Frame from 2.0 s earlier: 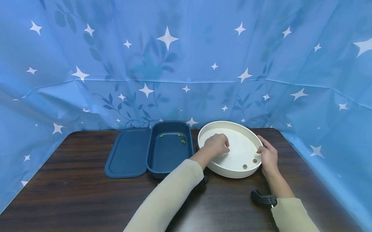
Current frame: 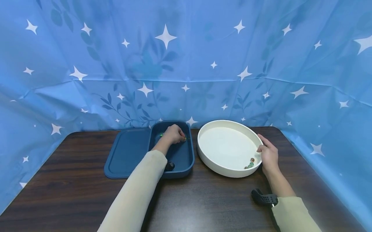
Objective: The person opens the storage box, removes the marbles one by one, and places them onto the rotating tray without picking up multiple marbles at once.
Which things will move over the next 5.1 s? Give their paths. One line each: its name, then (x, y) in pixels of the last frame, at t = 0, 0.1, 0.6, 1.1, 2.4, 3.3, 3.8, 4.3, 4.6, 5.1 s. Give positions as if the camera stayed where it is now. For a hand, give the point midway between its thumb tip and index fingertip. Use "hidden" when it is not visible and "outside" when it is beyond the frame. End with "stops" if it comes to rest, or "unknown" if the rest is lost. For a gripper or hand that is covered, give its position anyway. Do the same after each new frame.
pale green glass marble: hidden hidden hidden (204, 127) hidden (241, 164) (241, 164) (241, 164) (241, 164) hidden
left hand: (188, 140) (188, 140) (186, 135) (210, 127) (231, 147) (188, 126) (186, 134) (187, 139) (187, 137) (197, 124)

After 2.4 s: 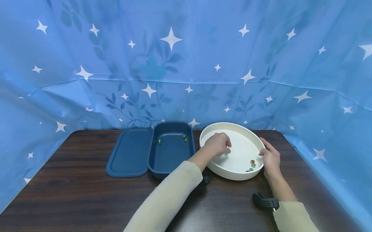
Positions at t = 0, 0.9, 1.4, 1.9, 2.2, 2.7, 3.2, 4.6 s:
yellow-green glass marble: hidden hidden hidden hidden hidden (195, 125) (225, 142) (240, 159)
left hand: (233, 149) (191, 127) (188, 135) (189, 140) (189, 138) (199, 126) (229, 142) (203, 122)

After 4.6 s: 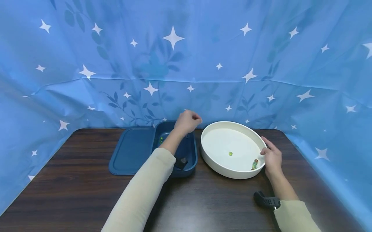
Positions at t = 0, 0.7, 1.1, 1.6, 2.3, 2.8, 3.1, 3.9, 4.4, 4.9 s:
brown glass marble: hidden hidden (189, 139) (190, 131) (223, 131) hidden hidden (249, 167) stops
left hand: (205, 121) (190, 136) (192, 139) (193, 132) (226, 132) (230, 149) (230, 151) (199, 128) (178, 133) (178, 136)

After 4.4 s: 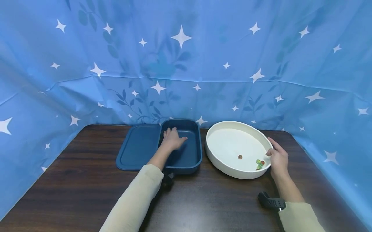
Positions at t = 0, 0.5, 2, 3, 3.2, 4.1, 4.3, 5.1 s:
green glass marble: hidden hidden hidden (209, 133) (218, 138) hidden hidden (245, 163)
left hand: (184, 132) (183, 134) (196, 144) (212, 134) (223, 139) (236, 154) (237, 150) (198, 132)

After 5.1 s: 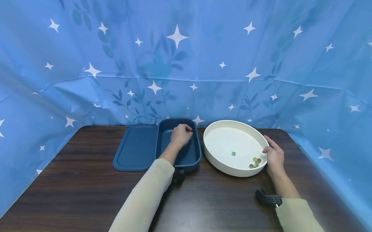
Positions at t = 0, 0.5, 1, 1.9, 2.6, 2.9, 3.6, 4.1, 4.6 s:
yellow-green glass marble: (190, 137) (190, 137) (201, 138) (231, 139) (233, 149) (235, 155) stops
left hand: (195, 131) (193, 136) (193, 135) (234, 141) (234, 150) (220, 133) (191, 134) (193, 138) (195, 135)

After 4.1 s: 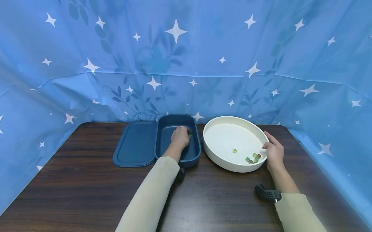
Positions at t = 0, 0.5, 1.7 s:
left hand: (193, 134) (195, 132) (231, 144)

